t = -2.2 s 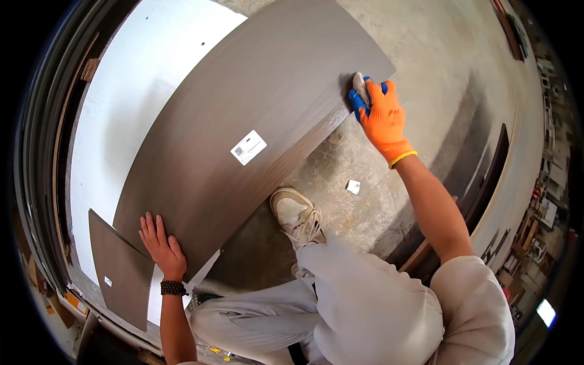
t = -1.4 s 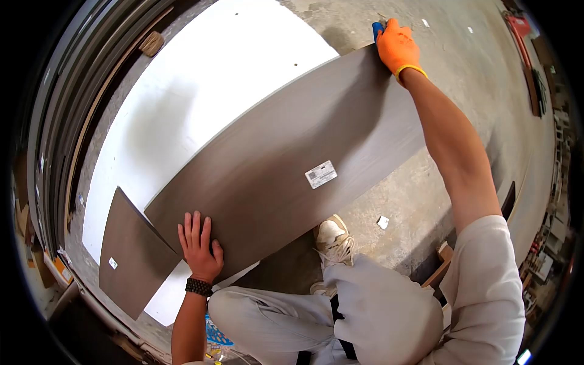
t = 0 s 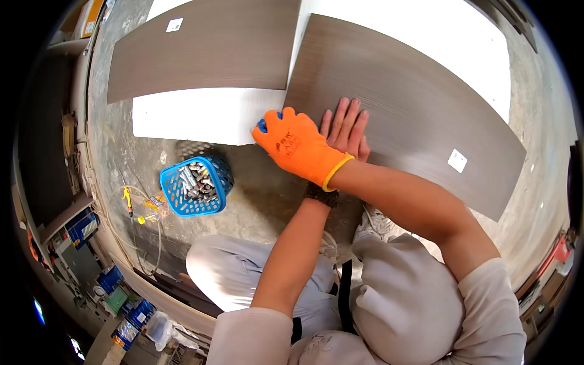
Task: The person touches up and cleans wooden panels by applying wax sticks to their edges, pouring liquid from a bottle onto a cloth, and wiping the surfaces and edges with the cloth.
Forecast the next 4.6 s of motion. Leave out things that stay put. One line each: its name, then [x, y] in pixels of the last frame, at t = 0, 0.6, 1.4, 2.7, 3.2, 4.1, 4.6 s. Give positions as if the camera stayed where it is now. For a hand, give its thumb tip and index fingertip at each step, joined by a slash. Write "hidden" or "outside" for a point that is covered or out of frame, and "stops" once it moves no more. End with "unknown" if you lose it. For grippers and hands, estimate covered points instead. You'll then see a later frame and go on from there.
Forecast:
large brown wooden panel: [406, 105] [405, 107] [405, 107] [465, 142] [432, 129] [449, 115] [480, 102]
crumpled beige cloth: [256, 130] [431, 184] [331, 139] [495, 213] [495, 231] [513, 160] [437, 29]
left hand: [360, 135]/[365, 112] [439, 281]/[456, 267] [258, 110]/[281, 88] [323, 144]/[313, 94] [410, 166]/[431, 151] [480, 76]/[477, 68] [400, 115]/[411, 91]
right hand: [275, 145]/[266, 133] [427, 201]/[432, 177] [336, 163]/[329, 138] [487, 220]/[499, 215] [502, 225]/[504, 218] [509, 167]/[520, 159] [437, 45]/[445, 40]

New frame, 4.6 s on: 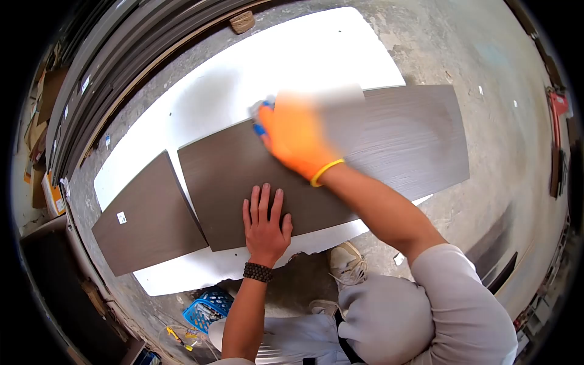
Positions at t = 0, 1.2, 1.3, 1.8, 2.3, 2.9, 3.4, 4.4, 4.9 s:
large brown wooden panel: [333, 160] [333, 170] [329, 176] [290, 199] [267, 185] [314, 170] [325, 163] outside outside
crumpled beige cloth: [262, 111] [392, 182] [344, 205] [202, 253] [170, 165] [450, 101] [481, 129] outside outside
left hand: [286, 216]/[280, 192] [283, 213]/[280, 193] [277, 214]/[278, 200] [215, 280]/[232, 280] [279, 225]/[253, 210] [245, 211]/[218, 201] [199, 178]/[182, 191] outside outside
right hand: [273, 127]/[276, 113] [395, 204]/[397, 177] [352, 221]/[346, 199] [216, 256]/[210, 251] [179, 178]/[173, 167] [448, 108]/[454, 95] [481, 129]/[483, 124] outside outside

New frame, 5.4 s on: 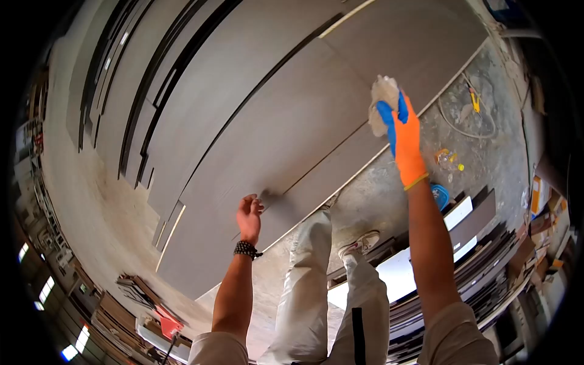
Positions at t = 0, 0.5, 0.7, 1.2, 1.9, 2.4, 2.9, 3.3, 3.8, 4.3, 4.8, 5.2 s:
crumpled beige cloth: [382, 102] [417, 272] [409, 284] [325, 283] [314, 289] [368, 295] [336, 308] [365, 293] [382, 281] [391, 278] [411, 245] [420, 245]
narrow brown wooden strip: hidden [354, 269] [354, 269] [350, 275] [348, 273] [371, 282] [363, 285] [368, 285] [379, 286] [376, 277] [379, 259] [376, 256]
left hand: [256, 200]/[256, 197] [438, 223]/[430, 226] [438, 245]/[432, 244] [364, 262]/[364, 260] [368, 269]/[369, 273] [384, 268]/[386, 276] [384, 268]/[387, 276] [385, 270]/[388, 277] [392, 277]/[394, 280] [388, 282]/[390, 280] [420, 244]/[420, 244] [432, 245]/[429, 245]
right hand: [385, 110]/[392, 91] [420, 273]/[420, 268] [412, 285]/[410, 281] [328, 286]/[325, 283] [311, 292]/[316, 292] [366, 293]/[367, 299] [336, 308]/[335, 311] [362, 291]/[363, 295] [382, 275]/[385, 281] [371, 291]/[373, 294] [369, 286]/[371, 288] [369, 287]/[371, 289]

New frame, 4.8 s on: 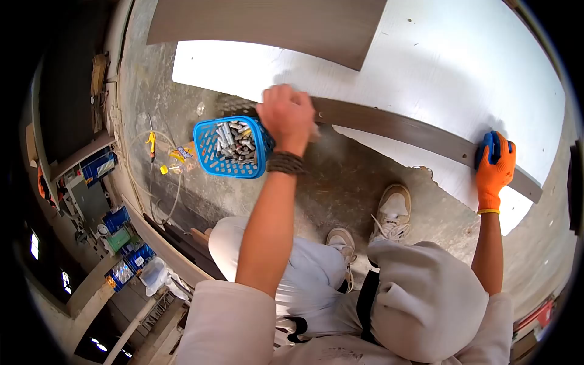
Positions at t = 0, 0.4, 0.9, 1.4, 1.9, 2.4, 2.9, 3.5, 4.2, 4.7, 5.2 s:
crumpled beige cloth: [308, 126] [276, 132] [383, 207] [397, 109] [351, 98] [351, 95] [349, 95] [349, 97] [348, 97] [346, 95] [341, 96]
narrow brown wooden strip: [415, 133] [411, 140] [421, 179] [421, 179] [379, 146] [382, 138] [371, 140] [370, 146] [372, 141] [372, 137] [357, 144]
small dark wax stick: hidden hidden hidden [232, 157] [254, 126] [282, 129] [282, 129] [283, 130] [278, 123] [279, 118] [285, 121]
left hand: [294, 96]/[289, 106] [255, 93]/[252, 112] [337, 147]/[339, 131] [238, 163]/[233, 154] [264, 128]/[262, 119] [293, 123]/[287, 118] [294, 124]/[291, 124] [292, 129]/[291, 120] [290, 120]/[289, 118] stops
right hand: [488, 150]/[494, 139] [490, 150]/[496, 138] [401, 178]/[386, 138] [398, 94]/[401, 71] [345, 99]/[353, 66] [345, 100]/[354, 67] [343, 97]/[352, 65] [343, 101]/[353, 69] [340, 104]/[350, 71] [338, 105]/[350, 71] [336, 105]/[342, 73]

